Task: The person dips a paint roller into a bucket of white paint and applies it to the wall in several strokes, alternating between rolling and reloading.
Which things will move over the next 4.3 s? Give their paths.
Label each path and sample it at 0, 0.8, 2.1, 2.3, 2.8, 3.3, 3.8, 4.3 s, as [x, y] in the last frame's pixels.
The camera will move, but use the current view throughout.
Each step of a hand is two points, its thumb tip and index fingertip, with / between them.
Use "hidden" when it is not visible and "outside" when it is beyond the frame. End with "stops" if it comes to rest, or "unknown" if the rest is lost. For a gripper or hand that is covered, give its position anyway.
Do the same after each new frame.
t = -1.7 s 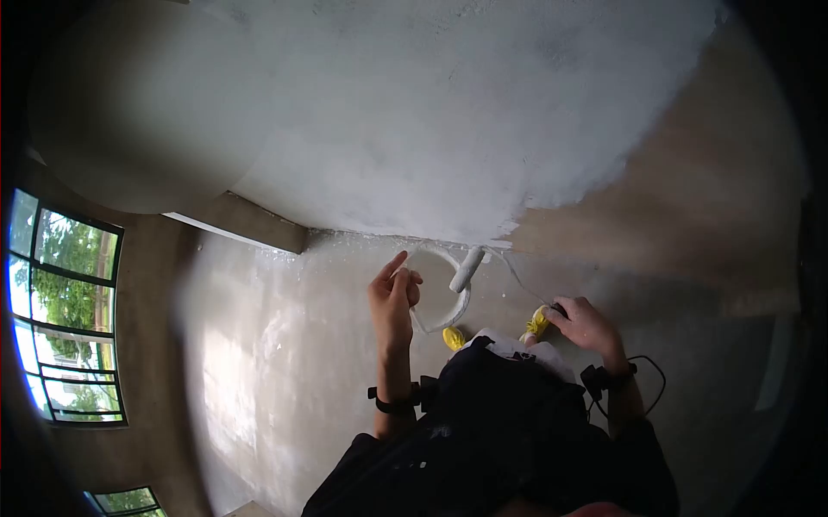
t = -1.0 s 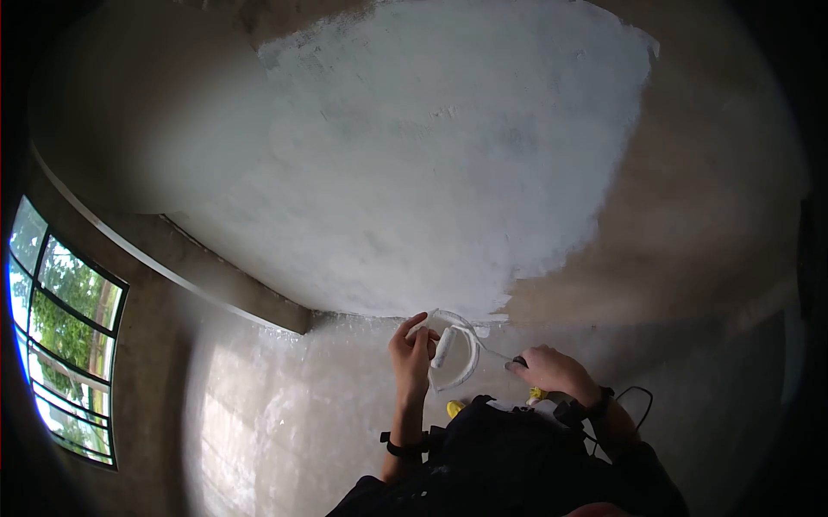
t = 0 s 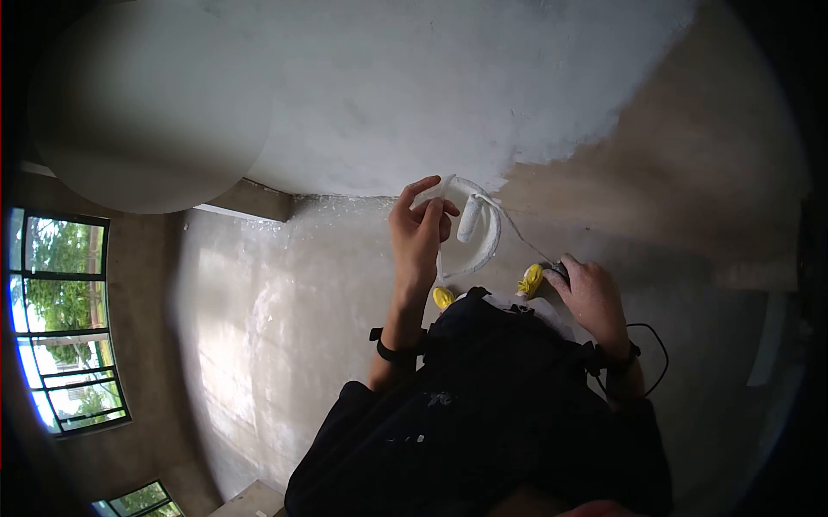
white paint bucket: [462, 230] [469, 221] [482, 199] [481, 195] [478, 210] [464, 215] [442, 231] [435, 237]
small paint roller: [506, 217] [504, 235] [549, 186] [562, 172] [698, 93] [700, 78] [568, 116] [519, 53]
left hand: [441, 200]/[440, 181] [440, 195]/[439, 181] [455, 164]/[455, 152] [456, 164]/[456, 152] [452, 181]/[451, 167] [437, 197]/[436, 183] [416, 213]/[415, 202] [408, 221]/[406, 211]
right hand: [551, 273]/[569, 272] [560, 274]/[572, 260] [566, 258]/[570, 274] [577, 248]/[580, 267] [692, 169]/[684, 192] [712, 156]/[707, 175] [611, 168]/[625, 168] [613, 106]/[619, 79]

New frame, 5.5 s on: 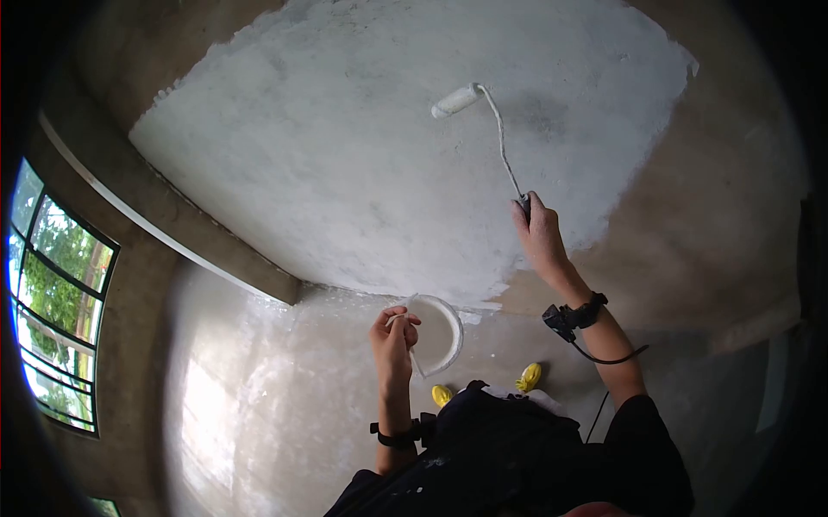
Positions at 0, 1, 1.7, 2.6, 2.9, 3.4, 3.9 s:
white paint bucket: [431, 335] [418, 335] [412, 348] [404, 352] [407, 351] [425, 347] [440, 328]
small paint roller: [501, 133] [515, 160] [494, 171] [485, 138] [481, 143] [535, 224] [640, 230]
left hand: [405, 320]/[404, 310] [394, 323]/[391, 313] [387, 337]/[383, 328] [376, 344]/[373, 338] [379, 341]/[378, 334] [397, 334]/[395, 329] [413, 314]/[414, 310]
right hand: [512, 204]/[525, 212] [503, 223]/[506, 237] [467, 222]/[465, 240] [456, 197]/[456, 214] [460, 201]/[462, 216] [525, 278]/[528, 289] [621, 286]/[626, 290]

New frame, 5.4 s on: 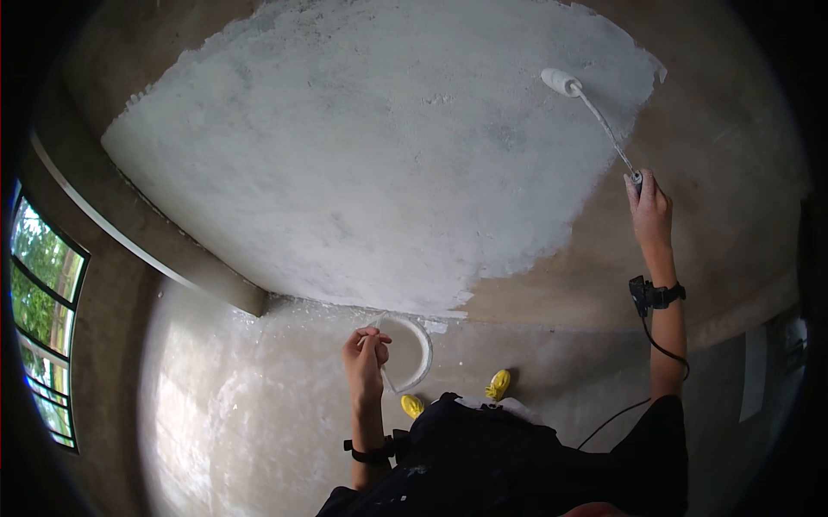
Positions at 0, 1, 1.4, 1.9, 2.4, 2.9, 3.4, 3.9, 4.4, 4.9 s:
white paint bucket: [400, 353] [399, 351] [403, 356] [400, 357] [400, 351] [390, 354] [400, 346] [396, 357] [391, 354] [380, 361]
small paint roller: [599, 118] [633, 100] [585, 119] [585, 118] [586, 227] [575, 163] [560, 159] [560, 137] [571, 124] [586, 173]
left hand: [376, 335]/[379, 332] [373, 335]/[374, 332] [378, 340]/[378, 337] [375, 342]/[375, 339] [370, 341]/[370, 339] [368, 339]/[371, 340] [373, 336]/[376, 335] [372, 339]/[372, 337] [366, 342]/[369, 340] [357, 348]/[358, 346]
right hand: [627, 177]/[640, 173] [637, 172]/[644, 175] [627, 174]/[642, 171] [620, 175]/[633, 173] [591, 175]/[584, 193] [554, 212]/[549, 232] [532, 217]/[527, 233] [537, 194]/[533, 210] [549, 187]/[549, 201] [557, 237]/[551, 253]

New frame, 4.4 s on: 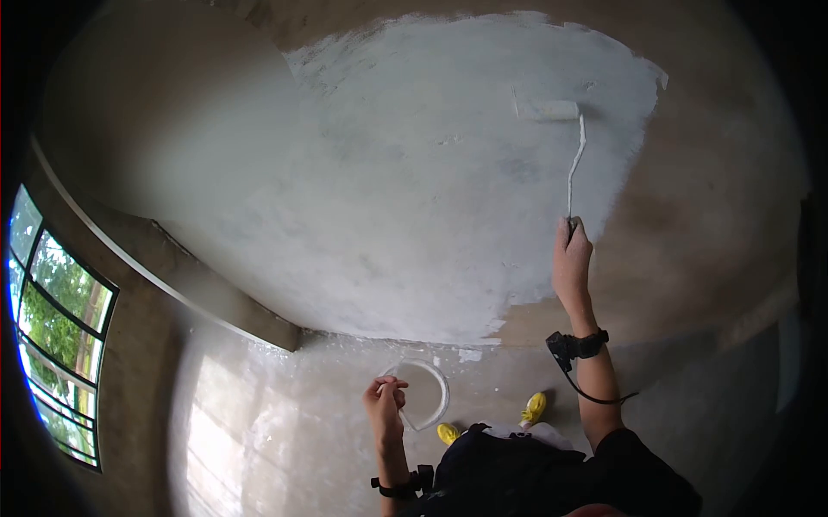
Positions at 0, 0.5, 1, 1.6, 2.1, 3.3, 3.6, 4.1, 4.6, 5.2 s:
small paint roller: [580, 150] [600, 199] [578, 120] [601, 156] [608, 147] [582, 181] [587, 159] [571, 262] [568, 168] [544, 298]
left hand: [394, 383]/[396, 382] [385, 389]/[386, 388] [386, 387]/[386, 385] [381, 389]/[380, 386] [383, 388]/[383, 385] [389, 385]/[388, 383] [394, 381]/[394, 380] [396, 378]/[403, 380] [390, 381]/[392, 381] [390, 381]/[391, 381]
right hand: [563, 219]/[565, 233] [577, 269]/[572, 286] [592, 192]/[599, 210] [585, 229]/[583, 243] [584, 220]/[583, 233] [559, 241]/[557, 254] [564, 224]/[563, 236] [558, 305]/[558, 311] [564, 217]/[566, 227] [535, 332]/[537, 337]

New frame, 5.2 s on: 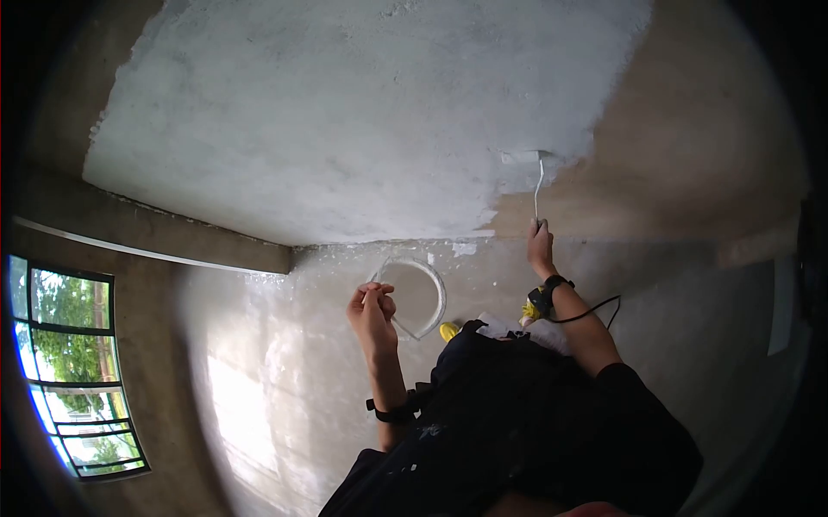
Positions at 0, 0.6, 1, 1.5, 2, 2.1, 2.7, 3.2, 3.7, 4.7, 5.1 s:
white paint bucket: [409, 296] [411, 296] [409, 290] [404, 297] [405, 296] [409, 296] [443, 272] [457, 278] stops
small paint roller: [540, 182] [479, 138] [540, 166] [436, 145] [549, 170] [559, 178] [521, 238] [486, 275] [485, 272] [490, 273] [488, 261]
left hand: [377, 288]/[378, 288] [379, 286]/[380, 286] [376, 284]/[383, 286] [374, 292]/[374, 289] [378, 285]/[379, 283] [381, 282]/[383, 280] [416, 252]/[420, 248] [432, 252]/[436, 247] [441, 249]/[448, 247] [449, 248]/[457, 247] [442, 246]/[449, 244]
right hand: [533, 219]/[536, 224] [506, 185]/[521, 176] [557, 204]/[570, 200] [476, 171]/[489, 158] [568, 210]/[580, 208] [572, 222]/[582, 225] [561, 291]/[572, 304] [523, 307]/[536, 302] [518, 300]/[535, 303] [514, 291]/[529, 290] [524, 294]/[541, 291]

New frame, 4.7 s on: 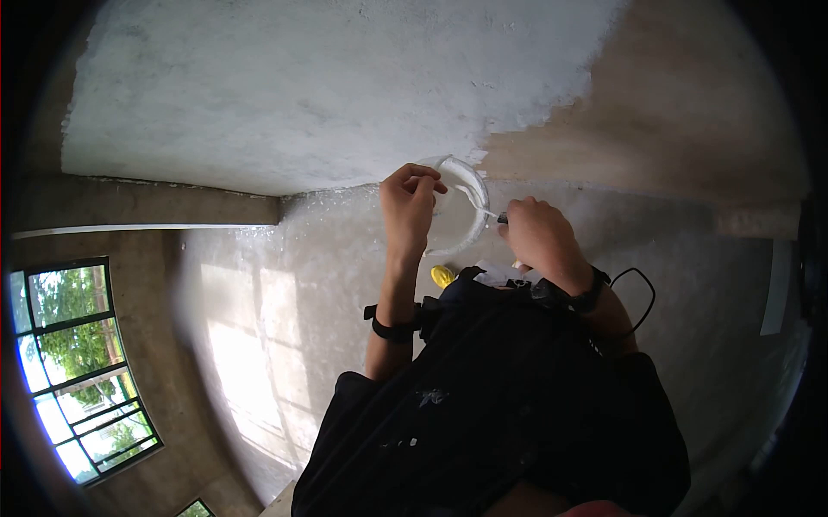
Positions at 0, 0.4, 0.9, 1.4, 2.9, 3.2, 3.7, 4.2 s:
white paint bucket: [448, 209] [443, 205] [441, 206] [451, 199] [471, 209] [469, 205] [468, 202] [472, 213]
small paint roller: [476, 207] [474, 194] [479, 203] [486, 201] [499, 200] [499, 200] [500, 190] [499, 205]
left hand: [430, 179]/[438, 178] [422, 177]/[430, 175] [411, 176]/[419, 175] [418, 170]/[423, 172] [438, 173]/[442, 176] [437, 172]/[443, 173] [437, 171]/[441, 174] [436, 177]/[442, 181]
right hand: [503, 227]/[519, 227] [514, 230]/[533, 228] [533, 227]/[541, 214] [537, 228]/[542, 213] [545, 237]/[552, 228] [547, 236]/[553, 226] [547, 237]/[553, 229] [546, 244]/[553, 240]

